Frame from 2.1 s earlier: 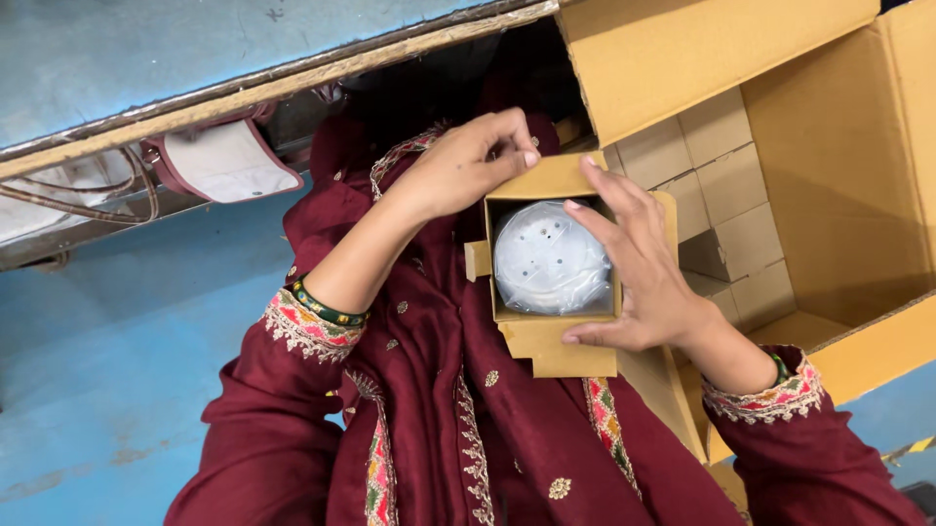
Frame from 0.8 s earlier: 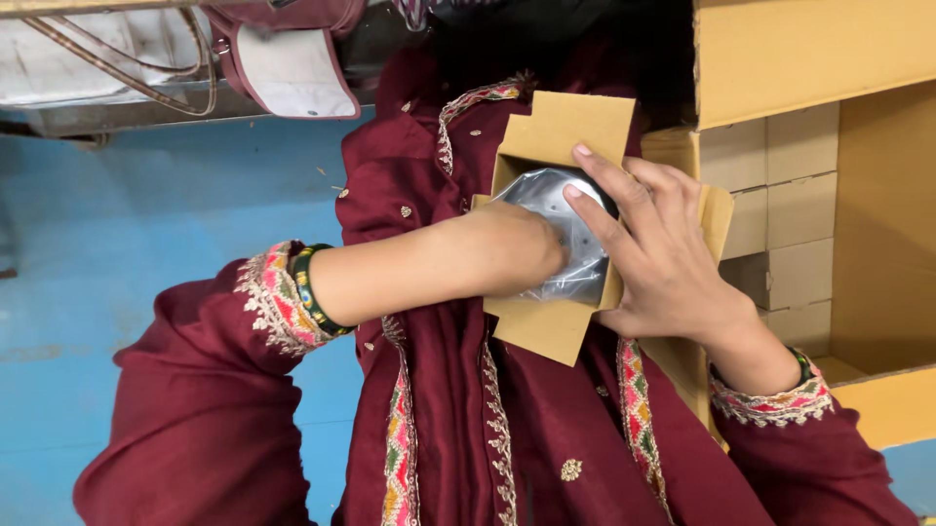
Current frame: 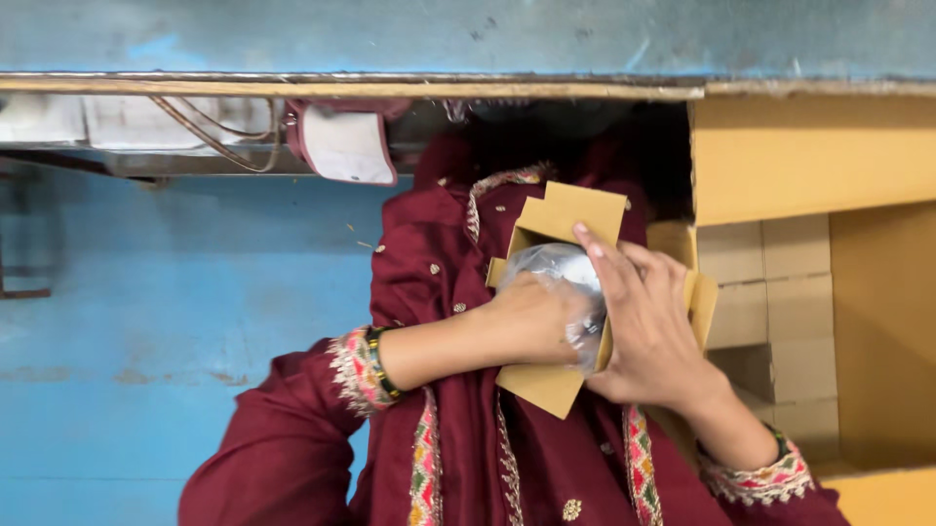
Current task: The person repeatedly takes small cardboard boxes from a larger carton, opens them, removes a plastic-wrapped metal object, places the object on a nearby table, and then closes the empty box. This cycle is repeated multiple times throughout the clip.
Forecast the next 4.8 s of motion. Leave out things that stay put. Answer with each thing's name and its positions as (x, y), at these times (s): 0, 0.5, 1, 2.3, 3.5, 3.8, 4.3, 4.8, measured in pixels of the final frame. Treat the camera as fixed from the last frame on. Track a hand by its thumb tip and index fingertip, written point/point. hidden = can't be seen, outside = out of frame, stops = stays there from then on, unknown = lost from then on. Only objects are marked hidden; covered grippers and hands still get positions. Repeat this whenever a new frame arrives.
small cardboard box: (567, 300) (598, 290) (587, 269) (604, 278) (599, 293) (613, 288) (632, 303) (606, 307)
black metal cylinder with silver interior: (556, 300) (539, 261) outside hidden hidden hidden hidden hidden
clear plastic bag: (553, 300) (601, 297) (552, 290) (582, 320) (586, 299) (564, 272) (579, 292) hidden
left hand: (592, 349)/(581, 325) (528, 354)/(513, 327) (436, 35)/(399, 6) unknown
right hand: (573, 352)/(597, 241) (584, 331)/(606, 222) (590, 325)/(591, 286) (613, 342)/(612, 307) (597, 358)/(704, 242) (636, 371)/(704, 252) (716, 407)/(735, 307) (572, 361)/(598, 295)

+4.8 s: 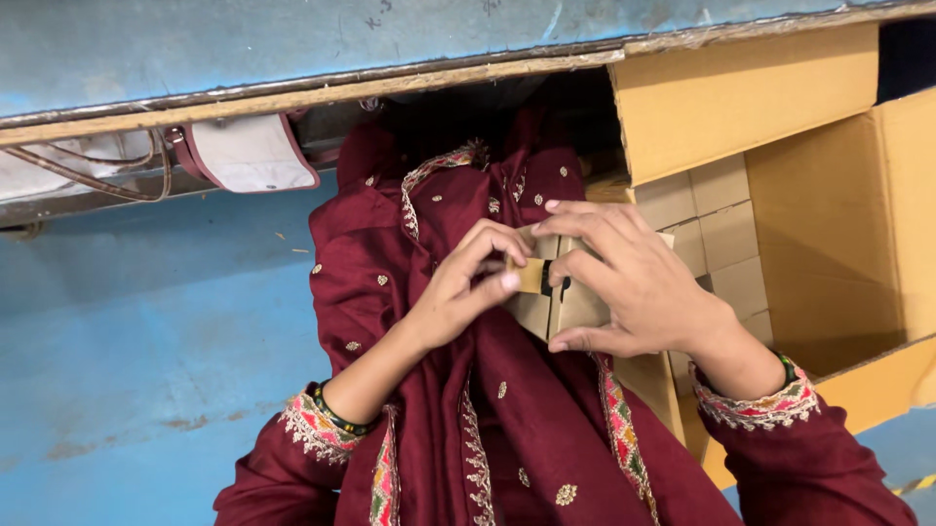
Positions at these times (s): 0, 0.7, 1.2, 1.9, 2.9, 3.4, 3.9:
small cardboard box: (570, 285) (561, 276) (558, 275) (575, 297) outside hidden hidden
left hand: (520, 284)/(523, 262) (513, 256)/(531, 257) (545, 266)/(540, 253) (541, 277)/(543, 256) outside outside (377, 8)/(366, 16)
right hand: (548, 347)/(560, 276) (537, 339)/(532, 197) (531, 335)/(551, 187) (566, 384)/(552, 232) outside unknown

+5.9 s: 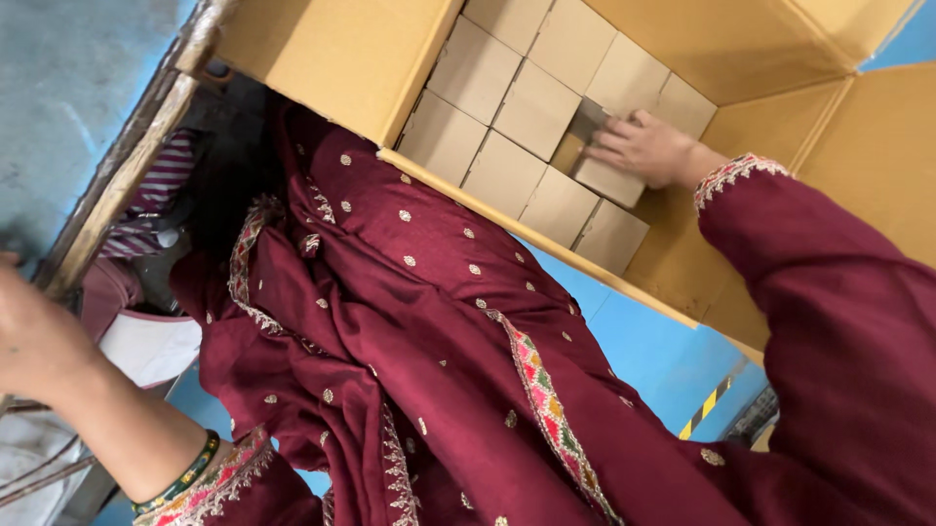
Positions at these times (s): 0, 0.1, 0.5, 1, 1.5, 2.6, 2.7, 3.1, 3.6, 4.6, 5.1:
small cardboard box: (614, 171) (616, 171) (634, 156) (462, 240) (450, 230) (412, 254) (412, 252) (418, 237) (433, 219) (453, 209) (451, 198)
black metal cylinder with silver interior: hidden hidden hidden hidden hidden hidden hidden (401, 248) (415, 225) (463, 210) (461, 198)
clear plastic bag: hidden hidden hidden hidden hidden hidden hidden (407, 245) (443, 209) (472, 204) (470, 189)
right hand: (640, 172)/(579, 143) (640, 170)/(579, 145) (701, 157)/(625, 130) (560, 206)/(470, 251) (488, 317)/(322, 237) (457, 311)/(381, 274) (460, 310)/(390, 277) (523, 227)/(517, 145) (573, 150)/(582, 90) (480, 420)/(431, 408) (452, 468)/(371, 478)

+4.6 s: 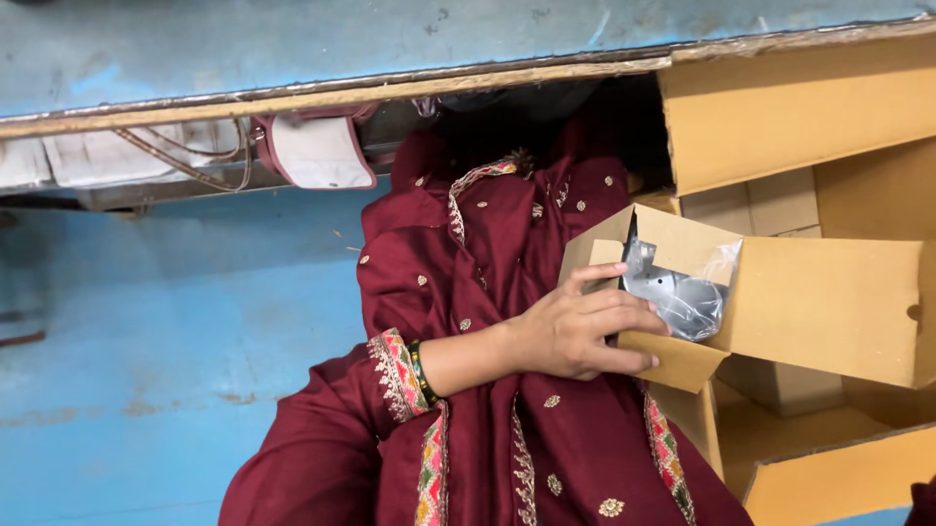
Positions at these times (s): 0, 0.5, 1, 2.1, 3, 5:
small cardboard box: (665, 292) (677, 285) (669, 296) (629, 326) (616, 312) (638, 293)
black metal cylinder with silver interior: (673, 300) (686, 291) (677, 303) (623, 317) (613, 304) hidden
clear plastic bag: (684, 302) (701, 293) (693, 306) (624, 313) (631, 308) (620, 280)
left hand: (627, 357)/(648, 364) (651, 353)/(664, 362) (633, 358)/(653, 371) (631, 215)/(639, 208) (569, 338)/(565, 325) unknown
right hand: (736, 444)/(797, 402) (712, 454)/(777, 404) (858, 502)/outside (634, 338)/(657, 308) (651, 381)/(670, 331) (635, 306)/(650, 250)

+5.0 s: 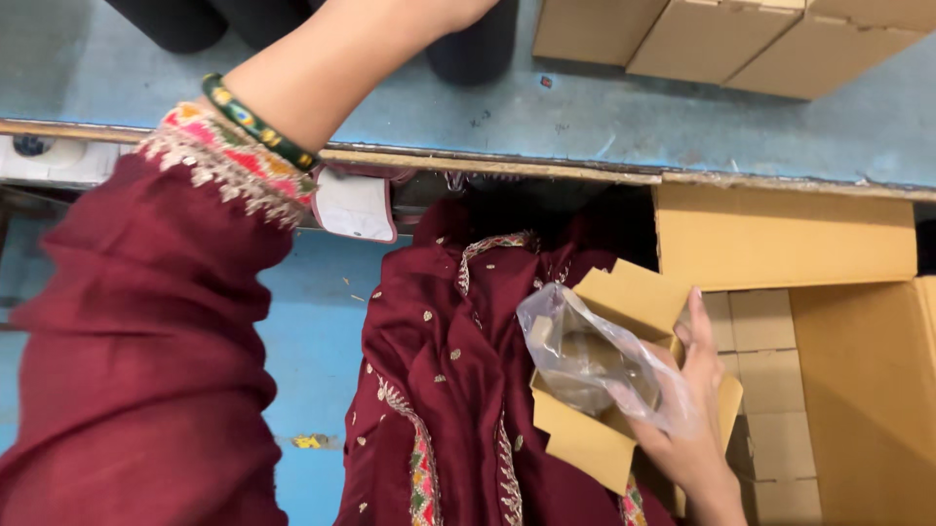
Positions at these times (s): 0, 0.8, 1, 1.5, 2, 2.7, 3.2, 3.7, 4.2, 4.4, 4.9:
small cardboard box: (614, 373) (625, 379) (636, 381) (616, 388) (600, 375) (617, 362) (622, 370) (596, 367) (590, 366) (586, 370) (593, 360)
clear plastic bag: (600, 358) (627, 381) (628, 392) (579, 338) (587, 362) (567, 351) (583, 358) hidden hidden hidden hidden
right hand: (611, 385)/(628, 335) (637, 388)/(653, 344) (642, 398)/(642, 367) (630, 452)/(704, 324) (643, 446)/(663, 353) (769, 436)/(777, 382) (743, 508)/(726, 386) (564, 425)/(599, 361) (555, 425)/(588, 306) (546, 419)/(585, 302) (553, 416)/(621, 299)

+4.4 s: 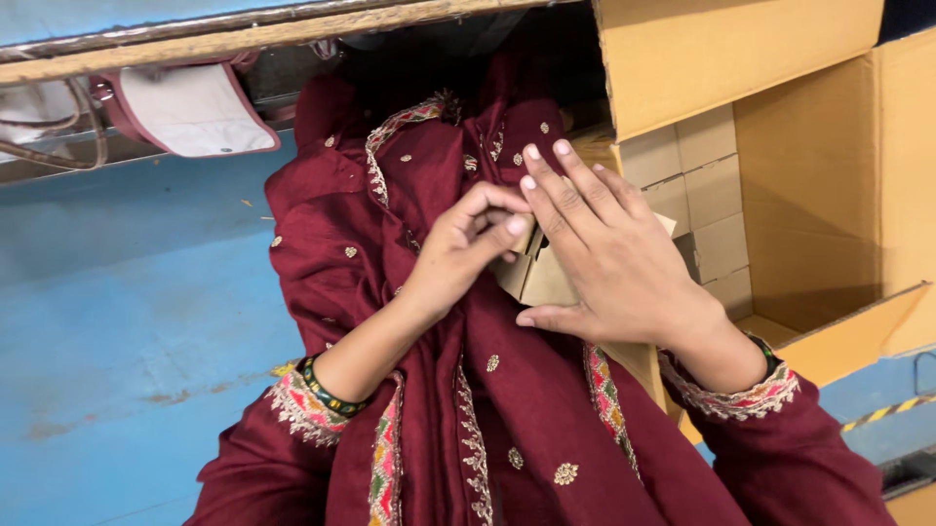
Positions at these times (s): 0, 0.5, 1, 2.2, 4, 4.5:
small cardboard box: (553, 260) (559, 247) (562, 261) outside stops
small cardboard box: hidden hidden hidden hidden (703, 301) (757, 328)
left hand: (515, 218)/(527, 206) (543, 235)/(537, 207) (546, 251)/(539, 219) outside outside outside
right hand: (519, 315)/(534, 175) (524, 309)/(579, 164) (535, 323)/(576, 186) outside (657, 314)/(750, 279) (754, 334)/(839, 289)

